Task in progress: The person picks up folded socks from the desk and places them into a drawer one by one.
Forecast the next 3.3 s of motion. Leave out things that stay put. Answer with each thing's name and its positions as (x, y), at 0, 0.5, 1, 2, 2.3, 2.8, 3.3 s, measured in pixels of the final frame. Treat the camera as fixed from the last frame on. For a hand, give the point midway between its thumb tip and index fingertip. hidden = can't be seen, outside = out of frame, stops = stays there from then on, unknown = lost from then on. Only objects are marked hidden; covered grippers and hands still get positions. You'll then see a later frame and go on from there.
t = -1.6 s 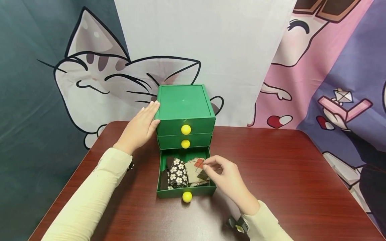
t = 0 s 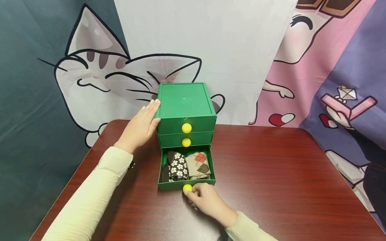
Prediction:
green drawer with yellow knob: (187, 172) (186, 165) (186, 159) stops
right hand: (185, 197) (185, 184) (184, 172) (189, 163) (195, 154) (189, 154) unknown

